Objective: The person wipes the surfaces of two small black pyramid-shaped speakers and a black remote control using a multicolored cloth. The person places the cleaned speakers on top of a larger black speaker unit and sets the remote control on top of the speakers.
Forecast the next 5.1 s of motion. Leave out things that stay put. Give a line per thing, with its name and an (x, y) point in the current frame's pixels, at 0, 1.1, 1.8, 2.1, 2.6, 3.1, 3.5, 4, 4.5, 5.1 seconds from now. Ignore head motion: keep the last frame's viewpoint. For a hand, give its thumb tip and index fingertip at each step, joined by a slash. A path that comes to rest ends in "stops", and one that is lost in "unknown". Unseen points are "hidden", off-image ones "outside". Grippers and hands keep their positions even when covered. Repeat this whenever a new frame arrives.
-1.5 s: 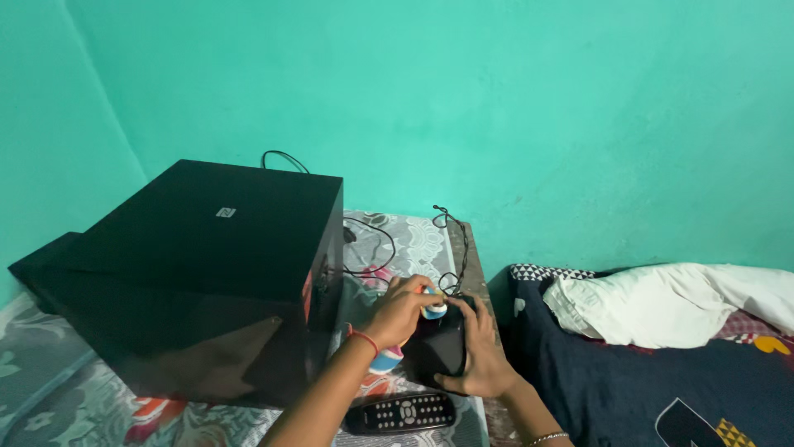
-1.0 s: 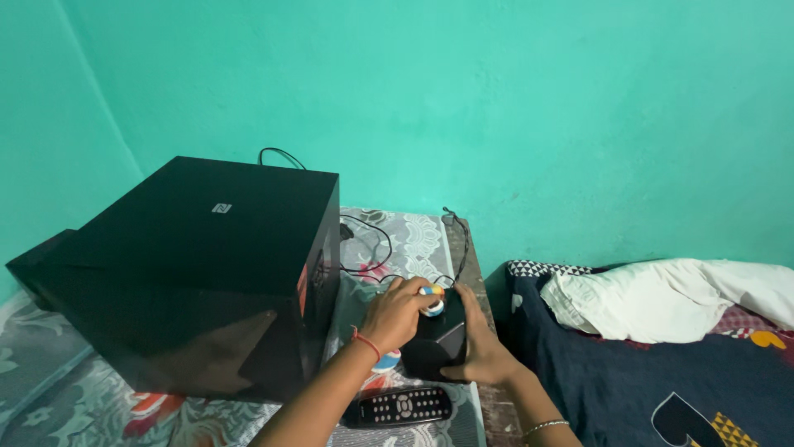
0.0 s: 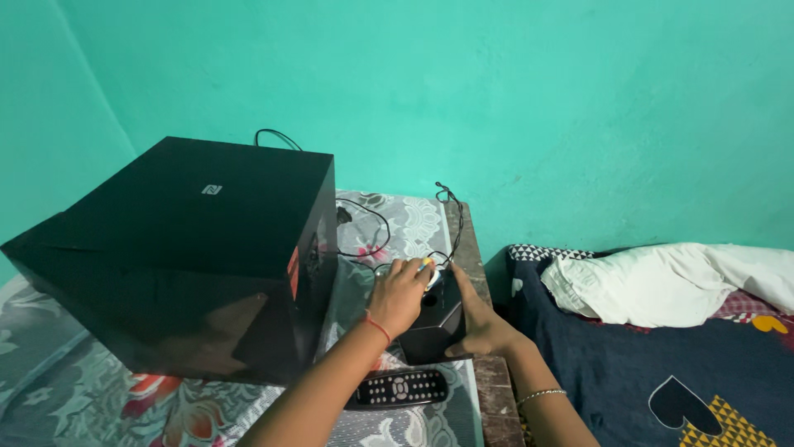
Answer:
small black faceted speaker: (433, 320) (436, 311) (440, 297) (438, 312) (444, 301) (438, 306) (434, 305) (434, 295) stops
multicolored striped cloth: (419, 281) (410, 315) (391, 280) (411, 271) (416, 262) (415, 259) (412, 258) (397, 278) (399, 261) (401, 278)
left hand: (415, 287)/(430, 268) (412, 282)/(419, 280) (395, 304)/(399, 275) (421, 291)/(423, 266) (427, 277)/(425, 258) (418, 277)/(421, 252) (415, 275)/(414, 250) (396, 295)/(400, 278) (405, 259)/(407, 237) (394, 290)/(406, 274)
right hand: (448, 355)/(454, 262) (421, 349)/(461, 266) (453, 283)/(434, 296) (467, 289)/(426, 310) (438, 320)/(475, 287) (418, 343)/(472, 282) (415, 348)/(467, 278) (418, 338)/(476, 284) (413, 332)/(472, 283) (413, 331)/(472, 282)

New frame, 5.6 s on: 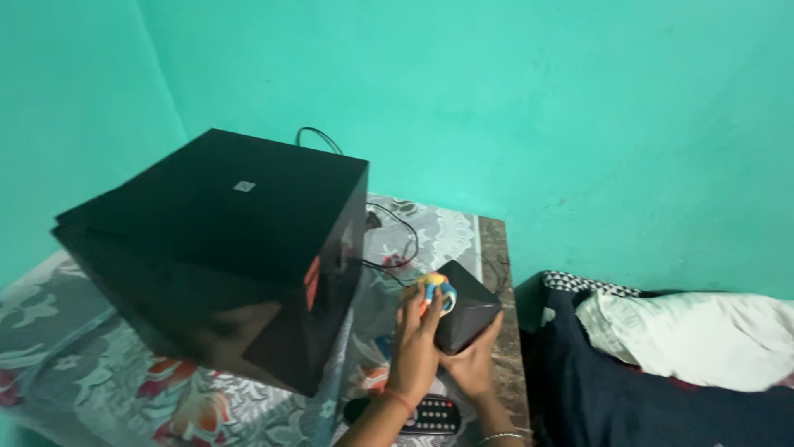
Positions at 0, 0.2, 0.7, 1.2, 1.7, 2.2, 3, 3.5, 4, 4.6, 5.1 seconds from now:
small black faceted speaker: (463, 305) (458, 301) (441, 290) (444, 297) (448, 289) (463, 308) (445, 303) (496, 265) (466, 182) (403, 122) (329, 122)
multicolored striped cloth: (433, 296) (440, 321) (473, 304) (448, 345) (475, 297) (448, 283) (390, 376) (378, 344) stops
left hand: (431, 328)/(440, 291) (430, 360)/(447, 320) (489, 329)/(495, 302) (432, 364)/(453, 352) (479, 325)/(490, 305) (462, 261)/(464, 263) (395, 315)/(389, 330) (448, 254)/(427, 235) (439, 177)/(397, 156) (375, 136)/(354, 45) (290, 128)/(307, 42)
right hand: (430, 349)/(499, 307) (431, 344)/(496, 306) (439, 339)/(478, 302) (437, 344)/(486, 302) (441, 331)/(487, 299) (430, 344)/(499, 307) (425, 342)/(492, 299) (458, 313)/(525, 267) (404, 255)/(543, 225) (420, 162)/(373, 158) (390, 90)/(347, 81)

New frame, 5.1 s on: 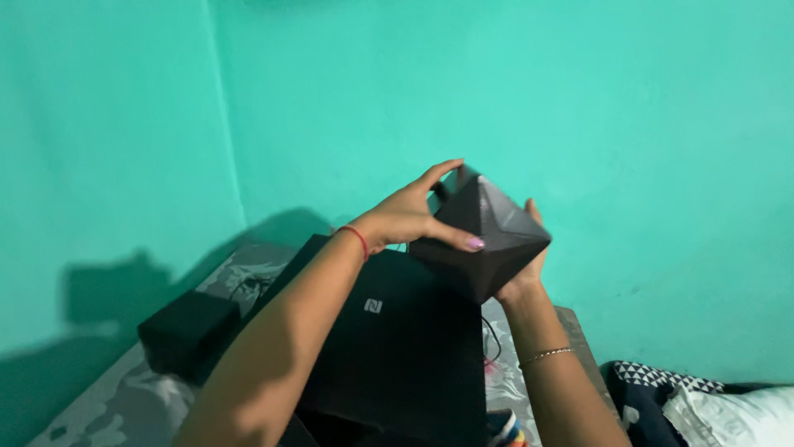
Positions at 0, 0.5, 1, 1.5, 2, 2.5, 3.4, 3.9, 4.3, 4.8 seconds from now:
small black faceted speaker: (480, 233) (458, 246) (446, 246) (449, 241) (427, 216) stops
multicolored striped cloth: (504, 430) (504, 430) (504, 430) (504, 430) (504, 430) (494, 420) (357, 296) (156, 289) (183, 294) (206, 291)
left hand: (474, 251)/(462, 162) (431, 243)/(425, 194) (426, 254)/(408, 206) (430, 256)/(407, 209) (556, 331)/(526, 251) outside outside/(128, 353) outside/(40, 303) (117, 304)/(131, 298) (167, 296)/(161, 252)
right hand: (533, 201)/(483, 190) (497, 235)/(482, 235) (487, 223)/(463, 224) (494, 226)/(463, 219) (497, 381)/(526, 349) outside (219, 418)/(224, 373) (26, 340)/(13, 310) (196, 318)/(199, 317) (230, 312)/(256, 302)

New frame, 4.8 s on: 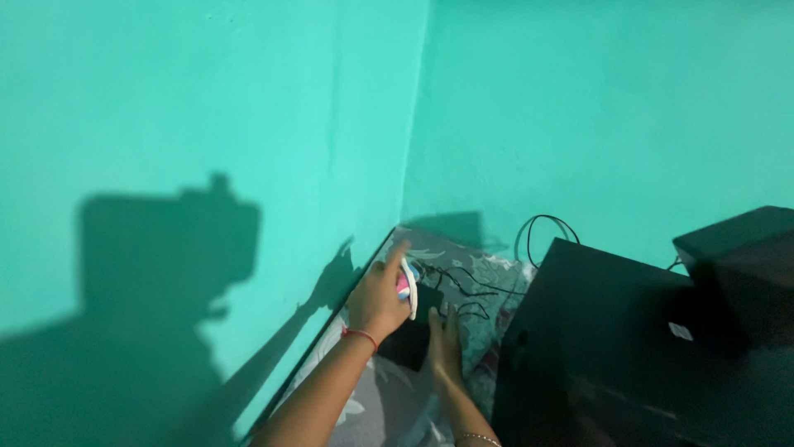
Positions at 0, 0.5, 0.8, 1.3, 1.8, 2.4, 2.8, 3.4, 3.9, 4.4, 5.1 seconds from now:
multicolored striped cloth: (404, 286) (443, 277) (486, 240) (503, 289) (475, 268) (443, 245) (431, 224) (424, 241) (433, 227) (416, 176) (419, 301)
thin black speaker cable: (462, 293) (462, 293) (474, 293) (455, 287) (438, 281) (466, 240) (463, 230) (445, 224) (433, 237) (436, 232) (473, 265)
left hand: (410, 298)/(404, 249) (428, 282)/(450, 248) (481, 248)/(501, 226) (535, 286)/(540, 299) (503, 291)/(502, 284) (436, 255)/(443, 251) (445, 223)/(442, 217) (438, 243)/(427, 228) (446, 207)/(438, 213) (425, 165)/(415, 168) (418, 299)/(418, 301)
right hand: (432, 313)/(447, 304) (463, 307)/(453, 311) (503, 301)/(513, 300) (509, 301)/(514, 302) (509, 302)/(509, 302) (470, 239)/(456, 237) (466, 255)/(446, 268) (427, 258)/(424, 253) (432, 253)/(424, 267) (444, 265)/(434, 276) (478, 263)/(473, 261)

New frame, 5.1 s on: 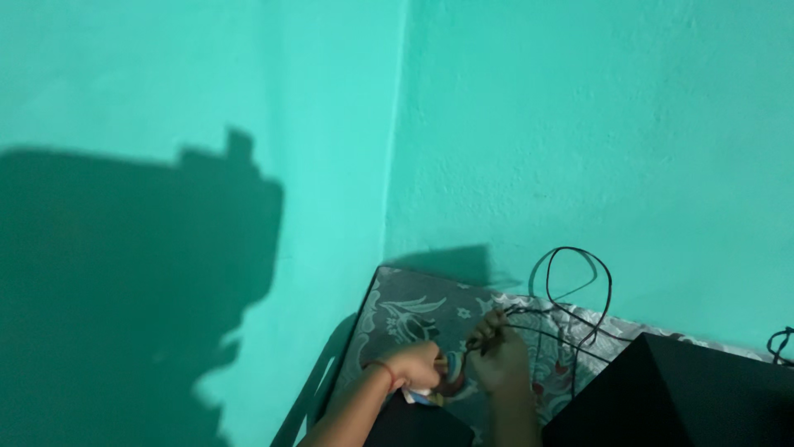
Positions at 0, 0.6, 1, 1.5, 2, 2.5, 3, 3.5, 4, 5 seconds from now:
small black faceted speaker: (419, 425) (419, 425) outside outside outside outside outside outside outside outside
multicolored striped cloth: (434, 379) (453, 325) (443, 425) outside outside outside outside outside outside outside
thin black speaker cable: (499, 323) (516, 381) stops
left hand: (433, 376)/(432, 375) (455, 328)/(439, 311) (455, 410)/(445, 376) outside outside outside outside outside outside outside
right hand: (503, 316)/(497, 315) (468, 372)/(465, 368) outside outside outside outside outside outside outside outside

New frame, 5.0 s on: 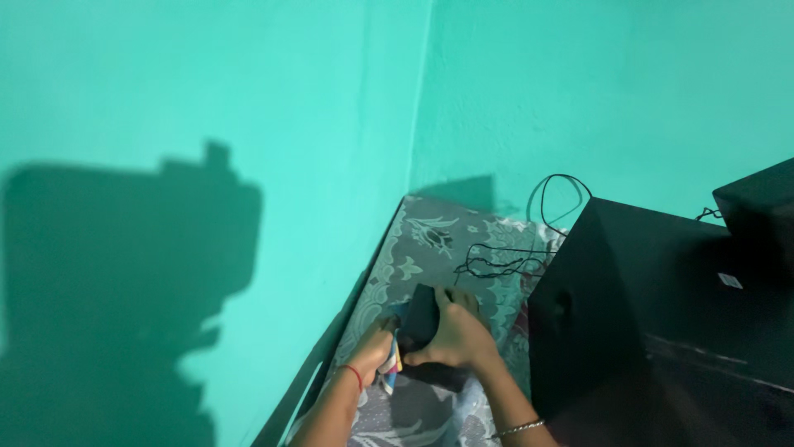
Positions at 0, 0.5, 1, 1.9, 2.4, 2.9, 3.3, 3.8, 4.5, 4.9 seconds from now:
small black faceted speaker: (429, 332) (434, 359) (457, 362) (448, 351) (447, 367) (422, 391) outside outside outside (399, 371)
multicolored striped cloth: (392, 350) (402, 323) (457, 316) (417, 309) (387, 323) (398, 359) (423, 313) (452, 335) (364, 309) (397, 328)
left hand: (392, 321)/(403, 328) (422, 291)/(397, 313) (471, 327)/(466, 303) (476, 328)/(482, 314) (439, 315)/(439, 307) (405, 339)/(401, 333) (390, 337)/(401, 289) (459, 364)/(395, 286) (338, 296)/(341, 281) (404, 325)/(395, 300)
right hand: (411, 363)/(444, 287) (424, 353)/(479, 301) (423, 374)/(464, 334) (425, 375)/(453, 337) (424, 375)/(478, 321) (422, 369)/(471, 310) (423, 350)/(433, 306) (458, 320)/(456, 284) (386, 368)/(419, 287) (405, 380)/(452, 301)

